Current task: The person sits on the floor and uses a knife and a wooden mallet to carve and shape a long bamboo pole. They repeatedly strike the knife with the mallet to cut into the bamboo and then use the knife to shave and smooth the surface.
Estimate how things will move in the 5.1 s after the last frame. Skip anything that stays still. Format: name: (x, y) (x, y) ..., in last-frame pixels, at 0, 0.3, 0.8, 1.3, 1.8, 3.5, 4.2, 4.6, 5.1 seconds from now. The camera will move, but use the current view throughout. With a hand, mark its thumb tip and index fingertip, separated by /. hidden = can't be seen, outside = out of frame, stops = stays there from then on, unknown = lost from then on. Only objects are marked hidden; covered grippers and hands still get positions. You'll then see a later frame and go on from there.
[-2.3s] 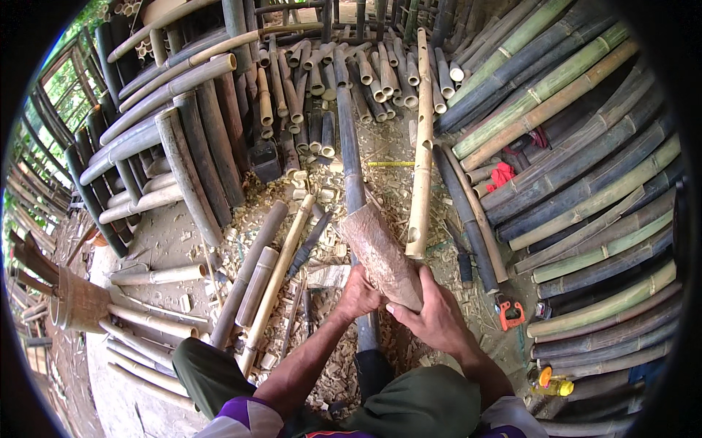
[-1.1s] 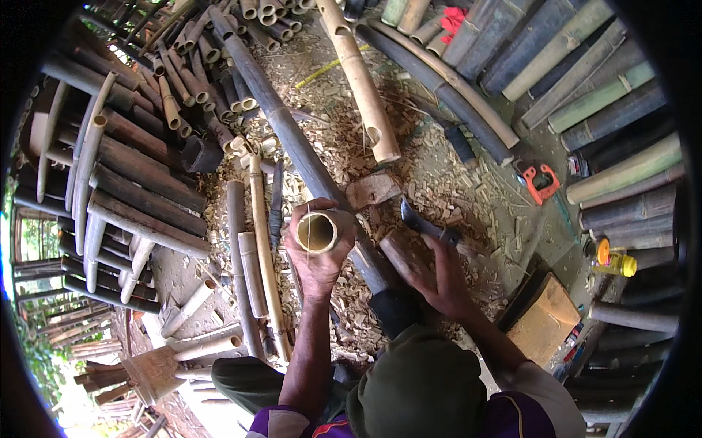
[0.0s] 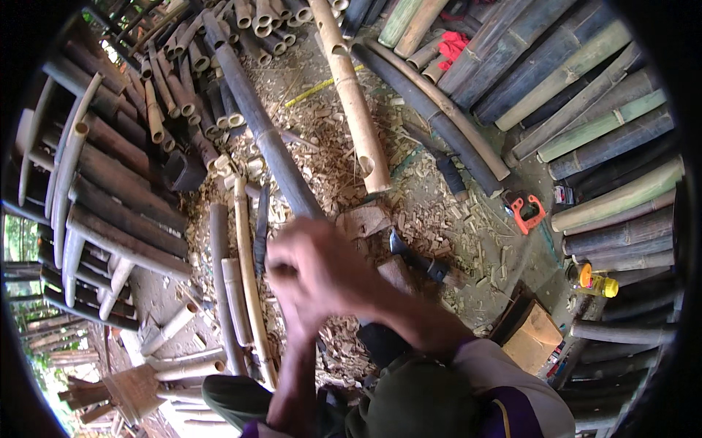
long dark bamboo pole: (280, 159) (280, 159) (280, 159) (280, 159) (287, 225) (307, 177) (349, 207) (345, 185) (192, 52)
wooden mallet: (397, 276) (397, 276) (397, 276) (393, 295) (434, 256) (463, 226) stops
short brown bamboo tube: (284, 270) (308, 267) (431, 158) (395, 145) stops
left hand: (325, 275)/(309, 261) (342, 265)/(326, 249) (421, 266)/(419, 250) (401, 305)/(400, 298) (366, 298)/(345, 292) (358, 311)/(338, 315) (431, 359)/(404, 366) (455, 353)/(431, 360) (418, 304)/(387, 306)
right hand: (279, 272)/(285, 268) (311, 286)/(312, 217) (432, 179)/(444, 149) (411, 306)/(424, 286) (456, 282)/(468, 242) (456, 237)/(461, 213) (440, 235)/(448, 202) (363, 259)/(357, 250) (342, 265)/(307, 210)

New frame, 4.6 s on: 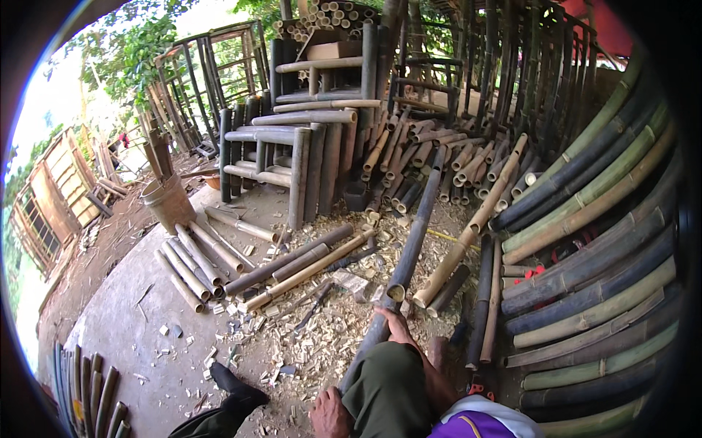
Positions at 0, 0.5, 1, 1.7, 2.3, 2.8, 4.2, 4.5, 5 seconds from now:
long dark bamboo pole: (410, 254) (417, 167) (395, 69) (315, 242) (298, 327) (346, 339) (337, 327) (325, 343) (336, 337)
knife with black wrapped handle: (461, 326) (461, 326) (461, 326) (461, 326) (461, 326) (461, 326) (461, 318) (466, 325) (478, 330)
left hand: (349, 408)/(335, 391) (366, 369)/(353, 350) (325, 135)/(317, 121) (253, 219)/(259, 215) (304, 301)/(308, 305) (351, 336)/(354, 339) (306, 379)/(299, 362) (318, 375)/(304, 357) (336, 361)/(323, 346)
right hand: (377, 308)/(378, 308) (381, 269)/(391, 248) (405, 242)/(423, 209) (413, 263)/(417, 231) (416, 245)/(400, 229) (413, 262)/(395, 253) (456, 334)/(471, 328) (472, 325)/(466, 335) (485, 316)/(484, 323)

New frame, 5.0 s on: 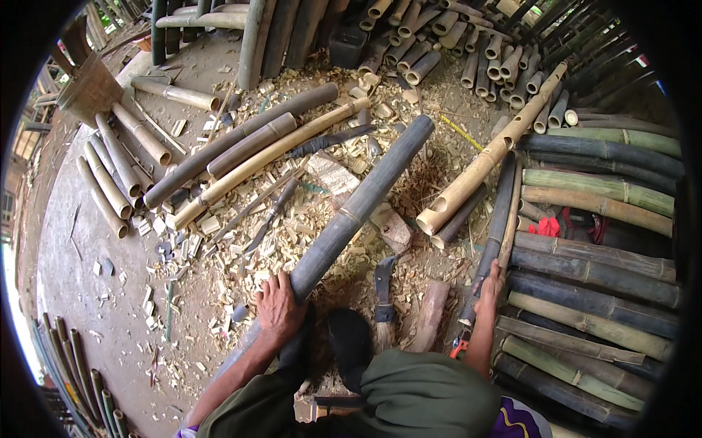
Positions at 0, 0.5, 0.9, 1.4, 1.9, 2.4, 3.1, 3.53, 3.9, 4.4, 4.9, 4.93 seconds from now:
long dark bamboo pole: (305, 274) (297, 282) (299, 281) (296, 282) (298, 278) (294, 280) (298, 277) (295, 277) (292, 273) stops
knife with black wrapped handle: (483, 279) (332, 240) (353, 229) (343, 236) (327, 244) (329, 243) (329, 233) (335, 227) (332, 234) (365, 200) (350, 211) (345, 211)
left hand: (304, 300)/(284, 279) (304, 302)/(282, 288) (300, 297)/(284, 285) (299, 300)/(284, 280) (303, 302)/(282, 277) (298, 298)/(283, 276) (300, 298)/(278, 270) (298, 294)/(279, 274) (289, 294)/(272, 270) (286, 295)/(268, 284) (289, 303)/(273, 286) (288, 303)/(272, 285)
right hand: (494, 262)/(487, 267) (359, 258)/(366, 259) (366, 238)/(372, 241) (359, 241)/(371, 240) (359, 243)/(370, 242) (355, 247)/(366, 248) (360, 240)/(371, 238) (362, 233)/(371, 232) (356, 251)/(362, 250) (379, 213)/(383, 223) (362, 228)/(372, 229) (360, 229)/(369, 232)

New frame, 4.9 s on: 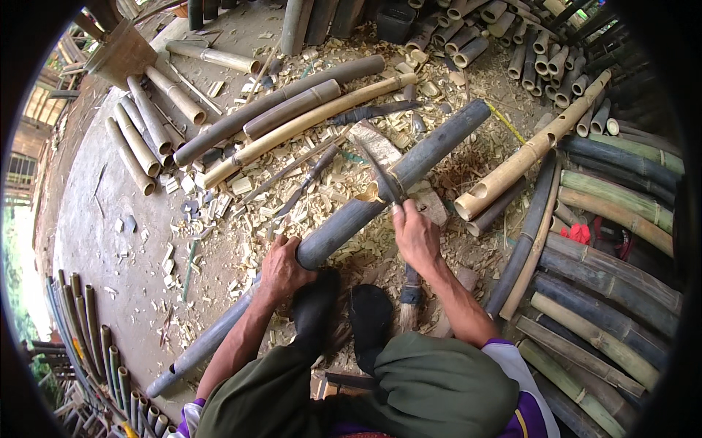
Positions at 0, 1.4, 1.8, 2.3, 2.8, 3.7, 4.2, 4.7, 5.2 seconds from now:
long dark bamboo pole: (320, 243) (318, 242) (318, 243) (319, 243) (319, 248) (321, 248) (321, 248) (320, 245) (343, 223)
knife with black wrapped handle: (388, 183) (395, 192) (393, 192) (445, 180) (421, 182) (398, 187) (393, 189) (382, 203) (436, 182)
left hand: (315, 274)/(300, 255) (311, 266)/(298, 250) (311, 271)/(297, 251) (307, 277)/(299, 253) (281, 303)/(266, 279) (286, 296)/(266, 286) (283, 298)/(264, 285) (280, 300)/(262, 285) (288, 298)/(276, 275)
right hand: (397, 206)/(406, 210) (394, 214)/(404, 217) (401, 207)/(411, 214) (443, 178)/(441, 186) (431, 207)/(425, 205) (418, 199)/(410, 198) (409, 209)/(402, 209) (404, 217)/(397, 215) (424, 226)/(427, 216)

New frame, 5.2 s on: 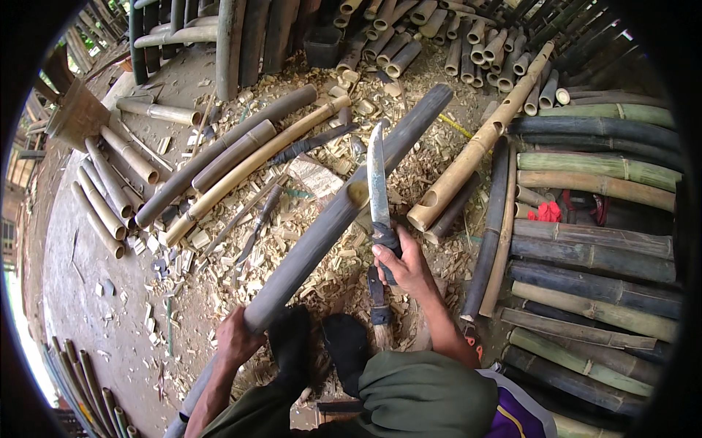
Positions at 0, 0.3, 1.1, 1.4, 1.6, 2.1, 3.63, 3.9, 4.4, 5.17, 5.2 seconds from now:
long dark bamboo pole: (302, 257) (322, 224) (312, 248) (314, 255) (315, 255) (312, 254) (309, 260) (307, 260) (306, 260) (287, 258) (286, 259)
knife with black wrapped handle: (380, 203) (381, 205) (354, 200) (317, 257) (341, 223) (338, 224) (350, 237) (326, 248) (334, 239) (338, 217) (336, 209)
left hand: (263, 337)/(248, 317) (300, 272)/(281, 249) (306, 280)/(285, 260) (309, 300)/(285, 290) (309, 294)/(284, 287) (304, 297)/(282, 286) (301, 302)/(280, 277) (296, 291)/(282, 276) (300, 294)/(283, 270) (290, 279)/(274, 261) (289, 279)/(274, 260)
right hand: (374, 249)/(377, 237) (365, 246)/(367, 237) (358, 223)/(368, 220) (340, 270)/(351, 264) (355, 237)/(367, 244) (346, 241)/(361, 242) (355, 240)/(369, 246) (346, 258)/(361, 252) (351, 250)/(364, 247) (346, 233)/(360, 232) (348, 228)/(362, 225)

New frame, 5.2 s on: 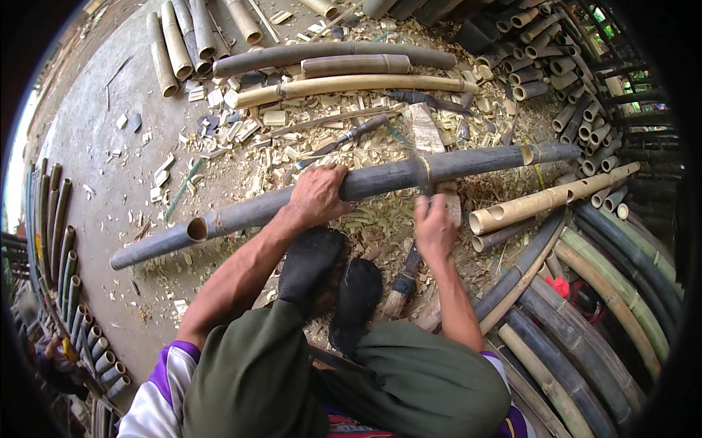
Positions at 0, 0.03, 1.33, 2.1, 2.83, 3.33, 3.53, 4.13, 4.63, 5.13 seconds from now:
long dark bamboo pole: (356, 184) (355, 184) (375, 177) (362, 179) (363, 180) (364, 183) (364, 183) (367, 181) (378, 179) (389, 175)
knife with black wrapped handle: (423, 177) (427, 169) (410, 164) (405, 172) (394, 182) (396, 177) (400, 178) (424, 164) (430, 163) (382, 173)
left hand: (347, 206)/(341, 180) (347, 204)/(342, 179) (350, 199)/(337, 172) (349, 199)/(339, 165) (345, 202)/(342, 169) (346, 201)/(343, 174) (348, 201)/(343, 178) (353, 202)/(343, 175) (354, 202)/(344, 177) (295, 214)/(287, 182)
right hand: (424, 196)/(432, 202) (430, 192)/(439, 197) (408, 195)/(421, 198) (420, 192)/(430, 205) (411, 205)/(423, 209) (411, 202)/(420, 211) (420, 199)/(428, 205) (420, 192)/(431, 199) (426, 192)/(441, 201) (360, 201)/(375, 200)

